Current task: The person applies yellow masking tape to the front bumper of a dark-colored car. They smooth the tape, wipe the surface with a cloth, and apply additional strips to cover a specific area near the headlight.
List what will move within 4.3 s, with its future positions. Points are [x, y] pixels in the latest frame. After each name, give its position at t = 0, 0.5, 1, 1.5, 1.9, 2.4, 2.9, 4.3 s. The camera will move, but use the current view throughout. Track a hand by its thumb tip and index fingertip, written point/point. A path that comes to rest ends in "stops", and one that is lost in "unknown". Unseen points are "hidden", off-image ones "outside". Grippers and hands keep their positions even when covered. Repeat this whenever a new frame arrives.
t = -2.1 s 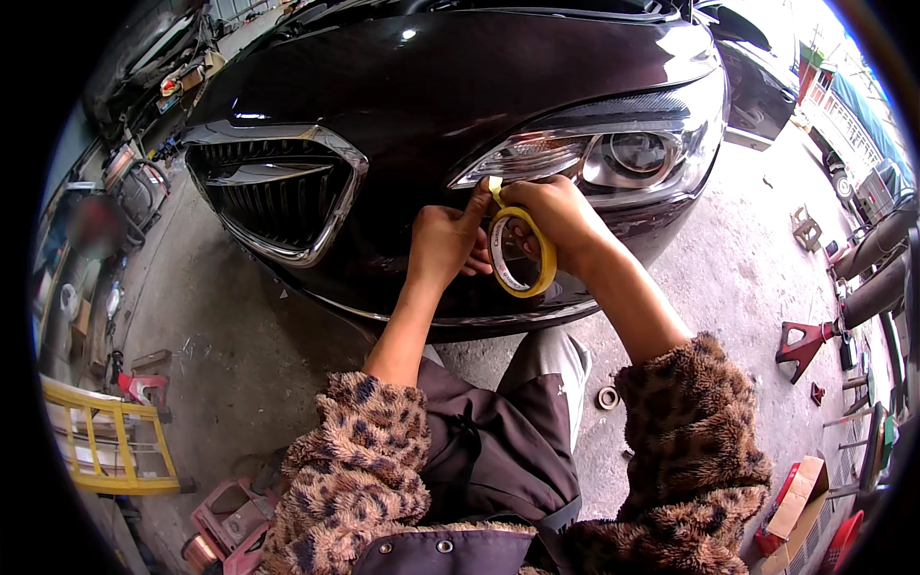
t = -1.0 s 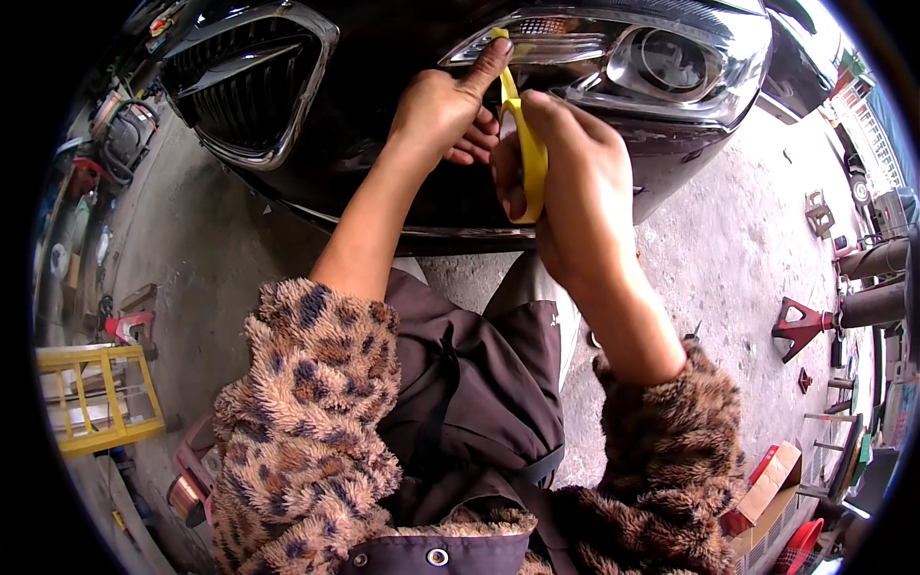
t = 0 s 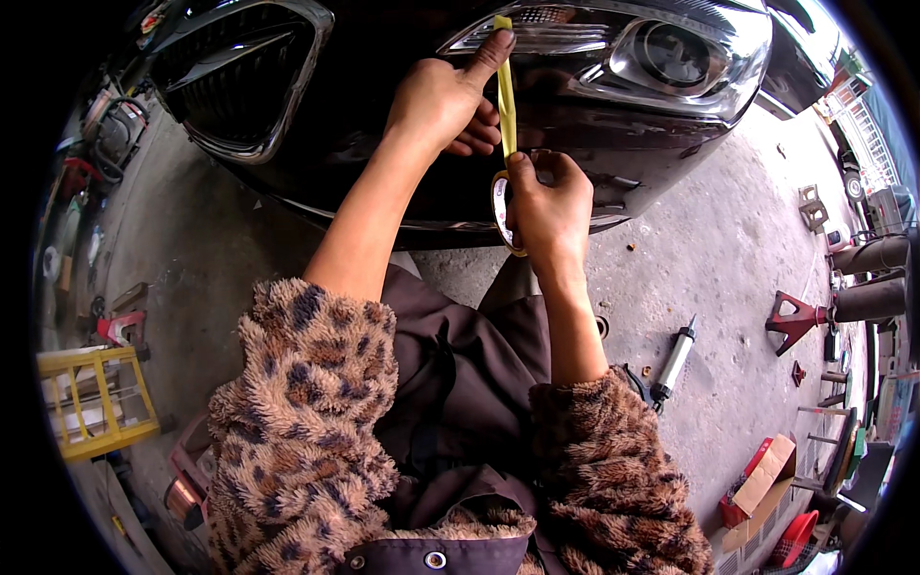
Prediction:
yellow masking tape roll: [510, 213] [516, 212] [508, 211] [501, 215] [507, 209] [504, 220] [485, 209] [484, 224]
left hand: [517, 35]/[483, 118] [528, 55]/[490, 118] [518, 52]/[487, 114] [513, 48]/[484, 110] [518, 63]/[478, 113] [516, 70]/[478, 114] [515, 72]/[478, 115] [511, 120]/[509, 82]
right hand: [518, 156]/[521, 167] [522, 152]/[530, 162] [516, 152]/[528, 162] [525, 147]/[511, 158] [530, 136]/[517, 146] [518, 158]/[506, 172] [508, 149]/[507, 182] [504, 146]/[504, 179]

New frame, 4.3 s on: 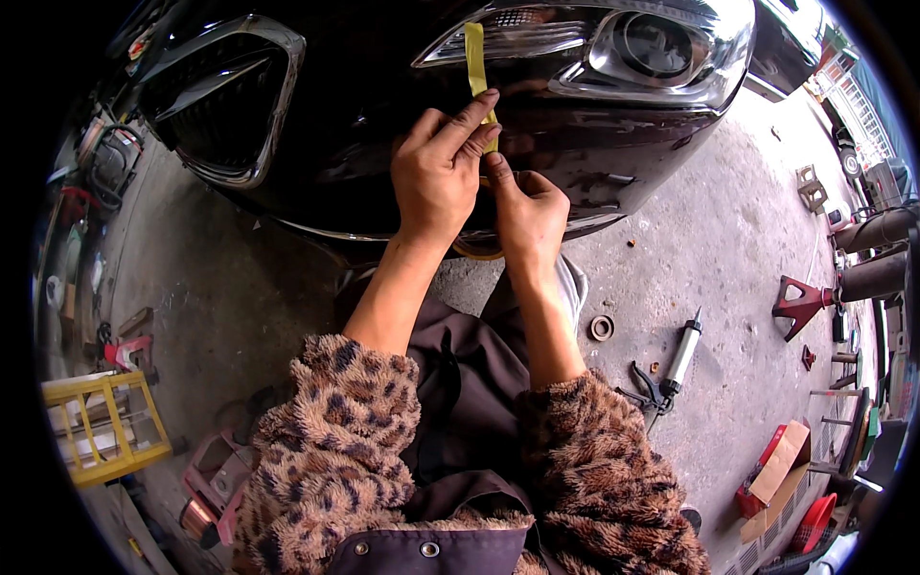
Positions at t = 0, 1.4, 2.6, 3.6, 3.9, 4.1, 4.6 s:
yellow masking tape roll: [480, 234] hidden [498, 223] [482, 252] [455, 261] [470, 286] [500, 290]
long yellow tape strip: [479, 86] [470, 68] [487, 100] [479, 105] [458, 106] [477, 102] [484, 110]
left hand: [498, 129]/[493, 91] [474, 138]/[491, 104] [492, 155]/[487, 100] [500, 180]/[468, 97] [502, 176]/[471, 96] [499, 178]/[478, 98] [498, 195]/[463, 122]
right hand: [494, 155]/[497, 187] [478, 126]/[486, 149] [489, 226]/[501, 190] [501, 193]/[488, 200] [500, 227]/[491, 235] [496, 254]/[489, 260] [522, 256]/[513, 257]

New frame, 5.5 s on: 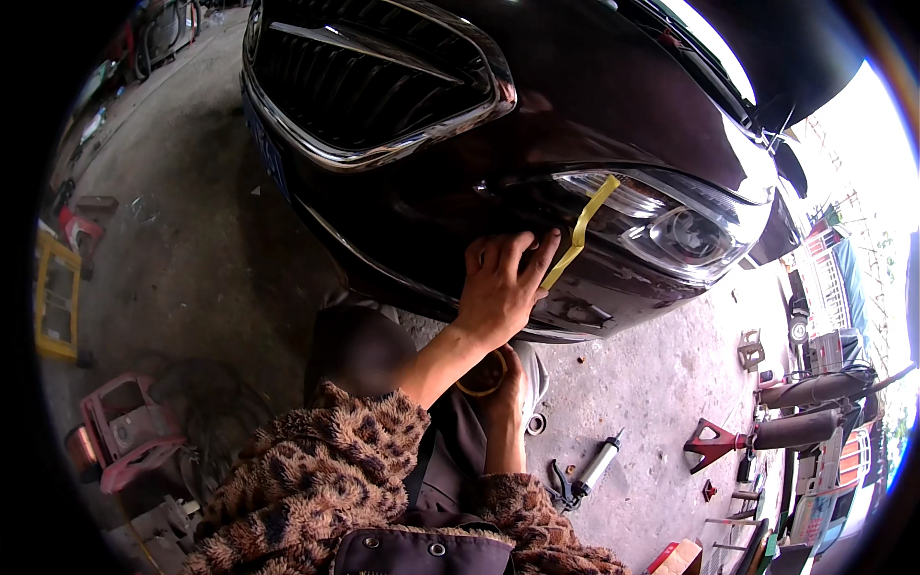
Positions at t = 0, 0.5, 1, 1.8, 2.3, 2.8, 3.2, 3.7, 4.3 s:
yellow masking tape roll: [482, 371] [482, 372] [473, 377] [476, 378] [472, 380] [471, 381] [508, 368] [521, 356] hidden
left hand: [540, 288]/[556, 234] [546, 288]/[562, 230] [511, 253]/[562, 219] [487, 223]/[521, 204] [529, 293]/[503, 285] [548, 282]/[512, 285] [531, 342]/[520, 330] [510, 318]/[514, 313] [532, 194]/[533, 196]
right hand: [504, 347]/[497, 345] [505, 350]/[493, 343] [502, 356]/[492, 353] [504, 356]/[495, 353] [500, 353]/[490, 352] [500, 355]/[491, 352] [528, 355]/[539, 330] [524, 362]/[539, 333] [627, 252]/[634, 265]

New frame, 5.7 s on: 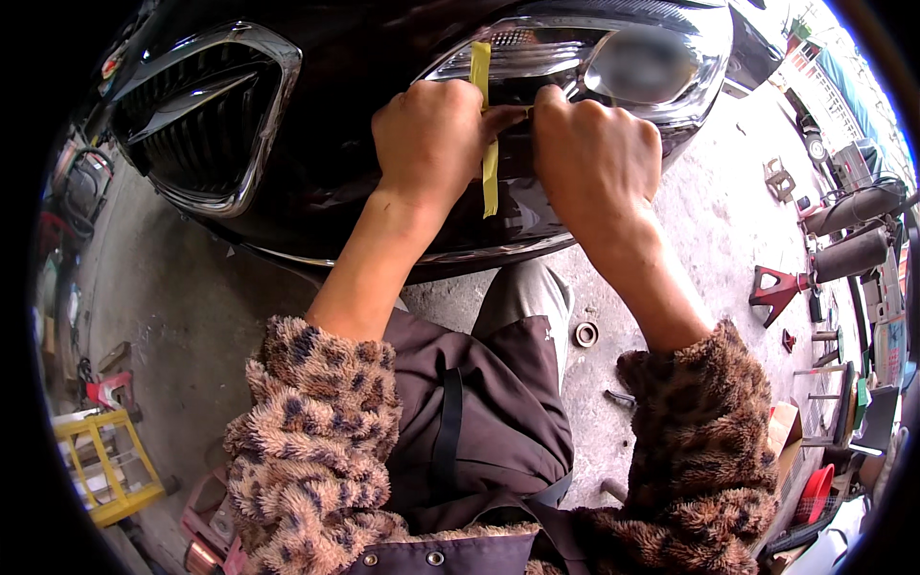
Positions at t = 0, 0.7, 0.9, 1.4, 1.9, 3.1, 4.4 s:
yellow masking tape roll: hidden hidden [558, 175] [611, 197] [591, 294] [530, 274] hidden
short yellow tape strip: [489, 112] [485, 110] [491, 108] [491, 107] [475, 112] stops
left hand: [516, 113]/[468, 123] [520, 105]/[467, 117] [523, 104]/[467, 117] [539, 115]/[473, 126] [438, 109]/[380, 143] [535, 228]/[511, 235] [402, 174]/[396, 176]
right hand: [560, 125]/[566, 128] [541, 109]/[565, 108] [545, 109]/[566, 112] [643, 149]/[636, 154] [616, 258]/[608, 260] [551, 286]/[547, 262] [530, 176]/[564, 177]

